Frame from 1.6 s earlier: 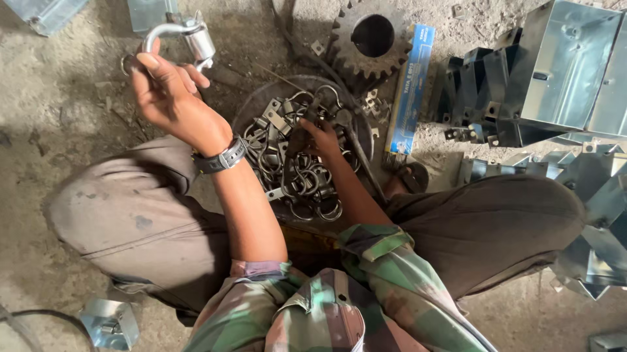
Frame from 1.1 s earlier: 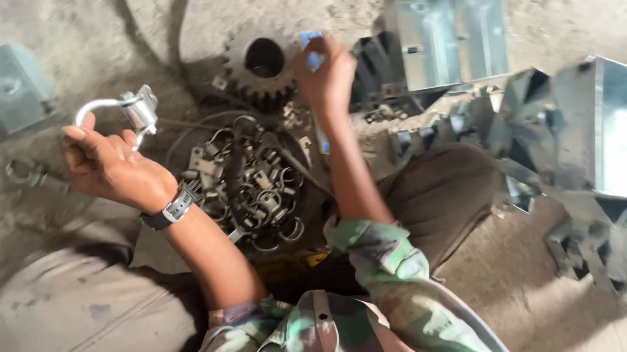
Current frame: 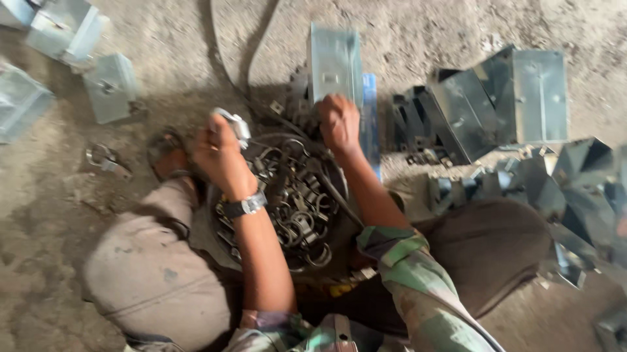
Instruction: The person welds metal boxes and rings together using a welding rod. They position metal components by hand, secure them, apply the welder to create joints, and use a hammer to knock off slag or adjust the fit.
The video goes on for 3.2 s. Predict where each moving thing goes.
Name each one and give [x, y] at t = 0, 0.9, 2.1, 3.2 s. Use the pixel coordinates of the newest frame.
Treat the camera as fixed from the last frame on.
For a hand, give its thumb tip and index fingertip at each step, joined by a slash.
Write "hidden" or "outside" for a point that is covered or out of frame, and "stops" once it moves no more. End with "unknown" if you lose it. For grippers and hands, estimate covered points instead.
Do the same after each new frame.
galvanized metal box: [335, 65] [324, 95] [324, 95] [324, 77]
metal ring with hasp tab: [231, 127] [334, 58] [329, 81] [322, 94]
left hand: [217, 117]/[226, 122] [346, 28]/[342, 43] [343, 57]/[334, 64] [324, 109]/[326, 103]
right hand: [323, 116]/[322, 113] [333, 78]/[335, 61] [326, 93]/[331, 81] [389, 98]/[390, 95]

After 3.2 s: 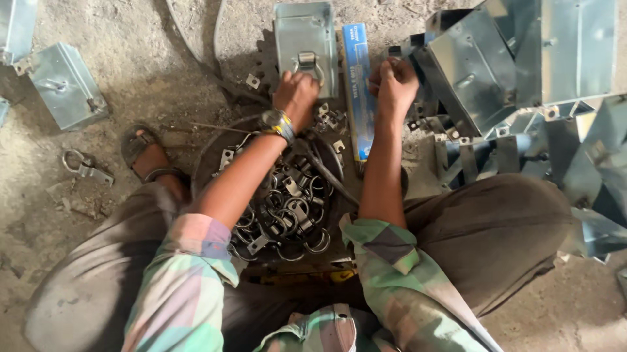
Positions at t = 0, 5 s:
right hand: [386, 64]/[388, 59] [319, 170]/[311, 160]

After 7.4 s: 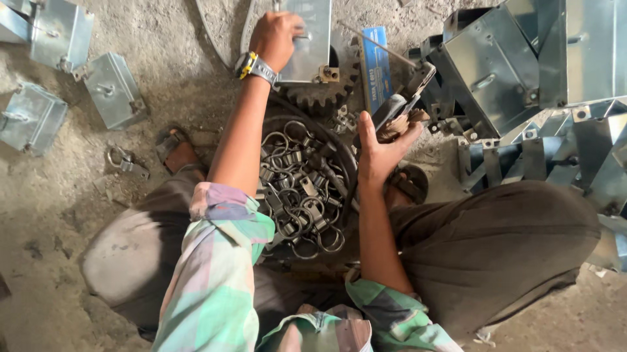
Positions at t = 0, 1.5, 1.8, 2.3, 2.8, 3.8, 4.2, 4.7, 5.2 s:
galvanized metal box: [304, 41] [311, 43] [313, 42] [316, 43] [316, 45] [315, 49] [315, 51] stops
metal ring with hasp tab: [302, 36] [306, 31] [308, 30] [310, 26] [308, 26] hidden hidden hidden hidden
welding electrode holder with rod: [400, 108] [384, 94] [380, 98] [384, 94] [383, 93] [385, 94] [393, 94] [385, 92] [386, 94]
left hand: [295, 25]/[303, 24] [298, 21]/[297, 20] [296, 16]/[301, 13] [302, 23]/[303, 16] [291, 19]/[296, 13] [285, 28]/[284, 19] [286, 22]/[287, 19] [287, 22]/[282, 26] [287, 23]/[283, 24]
right hand: [365, 115]/[409, 108] [350, 102]/[403, 87] [346, 106]/[398, 91] [351, 103]/[402, 87] [352, 103]/[401, 86] [353, 110]/[395, 94] [361, 103]/[410, 90] [356, 103]/[404, 87] [357, 104]/[401, 86]

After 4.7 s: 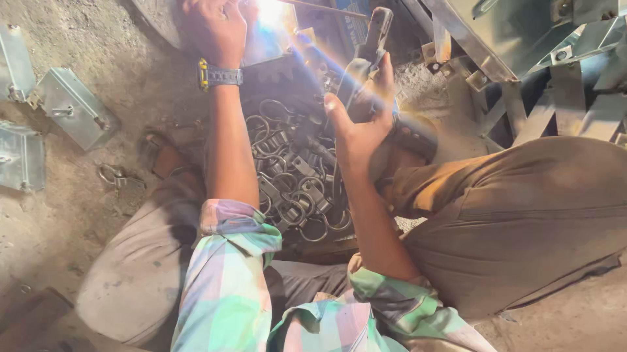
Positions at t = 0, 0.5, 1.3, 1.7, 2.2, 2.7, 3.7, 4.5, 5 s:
galvanized metal box: [268, 29] [269, 25] [266, 24] [269, 25] [268, 21] [252, 19] [148, 47] [229, 45] [231, 45]
metal ring with hasp tab: hidden hidden hidden outside outside [247, 2] [146, 44] [217, 35] [224, 38]
welding electrode holder with rod: [362, 70] [364, 72] [378, 71] [375, 71] [381, 72] [402, 88] [380, 96] [338, 83] [294, 94]
left hand: outside/[224, 4] outside/[226, 0] outside outside outside [318, 46]/[231, 45] [121, 89]/[162, 38] [224, 97]/[152, 39] [210, 99]/[161, 34]
right hand: [330, 96]/[386, 55] [331, 97]/[383, 54] [332, 93]/[397, 60] [333, 94]/[396, 61] [338, 93]/[404, 64] [353, 105]/[427, 84] [350, 104]/[420, 78] [309, 111]/[360, 63] [273, 123]/[309, 70]

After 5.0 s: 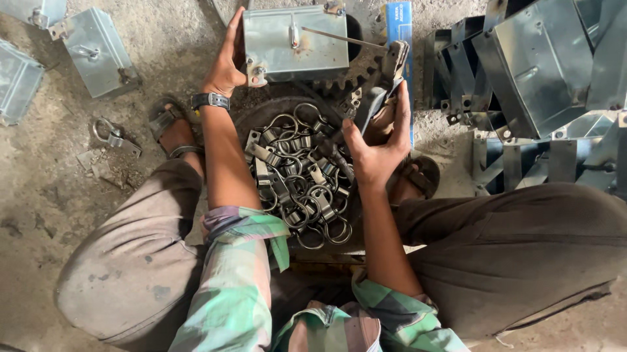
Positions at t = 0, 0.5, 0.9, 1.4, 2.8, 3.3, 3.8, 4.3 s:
galvanized metal box: [296, 43] [297, 39] [296, 43] [296, 46] [320, 41] [330, 45] [325, 37] [329, 38]
welding electrode holder with rod: [380, 100] [379, 93] [384, 94] [380, 91] [395, 94] [376, 91] [366, 89] [358, 91]
left hand: [257, 84]/[240, 9] [261, 82]/[239, 9] [269, 86]/[243, 8] [270, 89]/[244, 15] [298, 62]/[263, 1] [308, 62]/[287, 21] [304, 63]/[270, 10] [309, 65]/[271, 10]
right hand: [349, 119]/[403, 83] [344, 120]/[398, 80] [349, 120]/[398, 80] [351, 119]/[401, 78] [360, 127]/[415, 91] [351, 123]/[393, 82] [343, 126]/[382, 80] [340, 126]/[376, 83]

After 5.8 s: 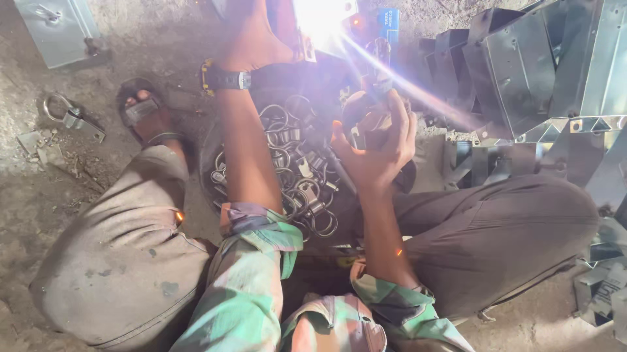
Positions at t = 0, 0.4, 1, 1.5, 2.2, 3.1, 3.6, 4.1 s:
galvanized metal box: hidden [323, 24] [323, 30] [297, 27] outside hidden hidden hidden
welding electrode holder with rod: [372, 96] [374, 96] [414, 108] [443, 110] [434, 114] [323, 102] [317, 111] [255, 130]
metal ring with hasp tab: hidden hidden hidden hidden hidden hidden [231, 110] [67, 74]
right hand: [342, 123]/[393, 91] [342, 123]/[392, 90] [368, 124]/[433, 111] [408, 113]/[462, 108] [410, 101]/[456, 112] [330, 96]/[336, 89] [322, 107]/[331, 95] [249, 128]/[265, 116]

